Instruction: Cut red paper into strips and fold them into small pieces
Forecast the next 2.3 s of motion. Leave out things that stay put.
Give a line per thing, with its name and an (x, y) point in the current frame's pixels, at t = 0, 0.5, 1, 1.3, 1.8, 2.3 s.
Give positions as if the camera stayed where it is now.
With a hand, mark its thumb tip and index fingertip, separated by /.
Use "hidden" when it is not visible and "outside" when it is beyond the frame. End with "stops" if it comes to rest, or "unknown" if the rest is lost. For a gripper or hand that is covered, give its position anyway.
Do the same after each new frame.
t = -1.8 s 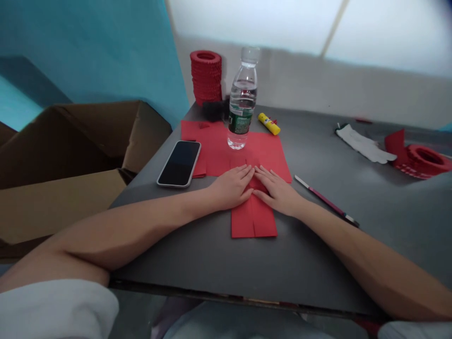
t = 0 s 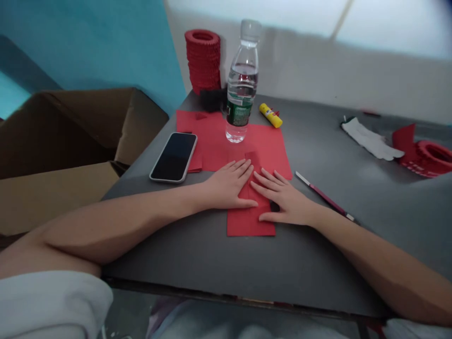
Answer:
right hand: (259, 220)/(250, 183) (257, 208)/(251, 178) stops

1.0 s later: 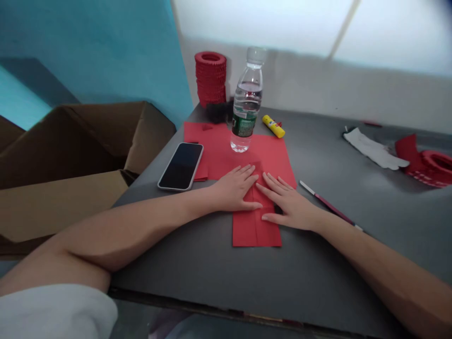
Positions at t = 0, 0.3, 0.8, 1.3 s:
left hand: (260, 208)/(258, 175) (261, 207)/(259, 174) (260, 207)/(259, 175) (260, 193)/(259, 176)

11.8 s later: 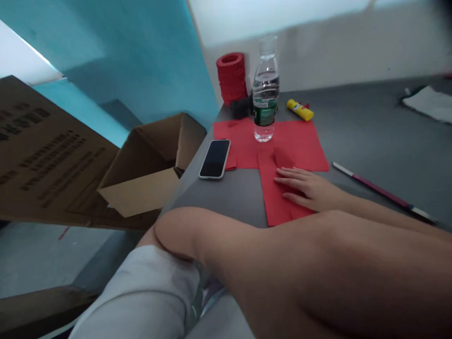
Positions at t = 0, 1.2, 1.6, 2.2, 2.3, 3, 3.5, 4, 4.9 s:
folded red paper strip: (284, 184) (283, 186) (283, 186) (284, 187) (285, 188) (286, 189) (286, 192) stops
right hand: (285, 195)/(274, 181) (286, 195)/(275, 180) (285, 195)/(274, 181) (284, 196)/(275, 183) (284, 195)/(275, 183) (290, 183)/(285, 164) (293, 191)/(290, 171) (291, 189)/(288, 165) (294, 214)/(290, 178)

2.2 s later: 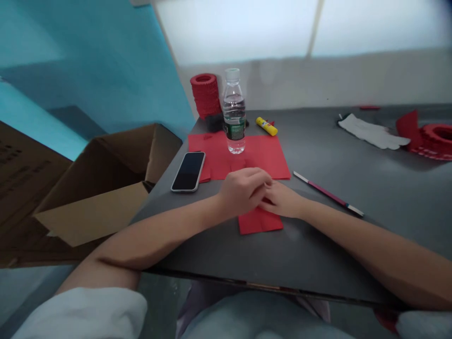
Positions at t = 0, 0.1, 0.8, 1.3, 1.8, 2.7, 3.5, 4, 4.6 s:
left hand: (257, 182)/(265, 183) (253, 181)/(261, 176) (259, 191)/(257, 173) (261, 196)/(261, 176) (261, 196)/(260, 175) (261, 195)/(260, 174) (263, 193)/(267, 177) (262, 190)/(267, 176) (270, 183)/(271, 171)
right hand: (255, 204)/(248, 193) (255, 204)/(248, 192) (261, 192)/(256, 175) (263, 199)/(260, 181) (262, 198)/(259, 176) (264, 221)/(261, 187) (263, 220)/(262, 188) (264, 220)/(262, 188) (266, 220)/(263, 193)

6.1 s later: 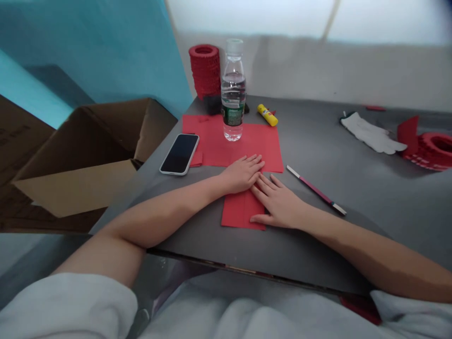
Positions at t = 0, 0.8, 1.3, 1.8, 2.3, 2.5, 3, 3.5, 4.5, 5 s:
left hand: (259, 174)/(263, 164) (254, 175)/(261, 166) (262, 185)/(269, 175) (262, 181)/(266, 166) (262, 181)/(265, 167) (262, 182)/(265, 168) (263, 183)/(265, 166) (260, 174)/(265, 167) (260, 173)/(266, 163) (263, 186)/(265, 163)
right hand: (250, 220)/(249, 184) (250, 223)/(247, 183) (249, 222)/(248, 191) (249, 223)/(247, 186) (250, 223)/(247, 186) (249, 223)/(247, 186) (250, 223)/(247, 187) (250, 223)/(248, 185) (250, 219)/(248, 185) (258, 259)/(253, 217)

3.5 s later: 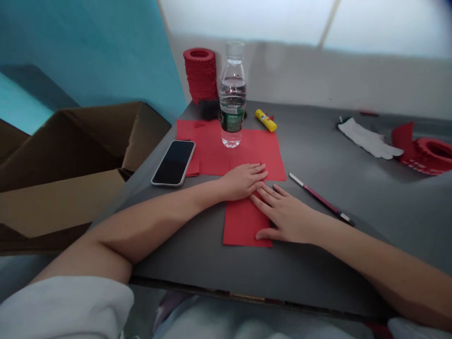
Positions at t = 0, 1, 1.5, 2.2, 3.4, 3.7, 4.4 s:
left hand: (263, 183)/(267, 174) (263, 181)/(267, 170) (266, 196)/(267, 170) (259, 245)/(273, 229) (274, 179)/(285, 169) (274, 175)/(283, 167) (274, 209)/(283, 196)
right hand: (256, 239)/(250, 195) (255, 234)/(251, 195) (267, 282)/(258, 232) (271, 284)/(259, 247) (268, 234)/(260, 213) (264, 206)/(263, 189) (270, 258)/(264, 235)

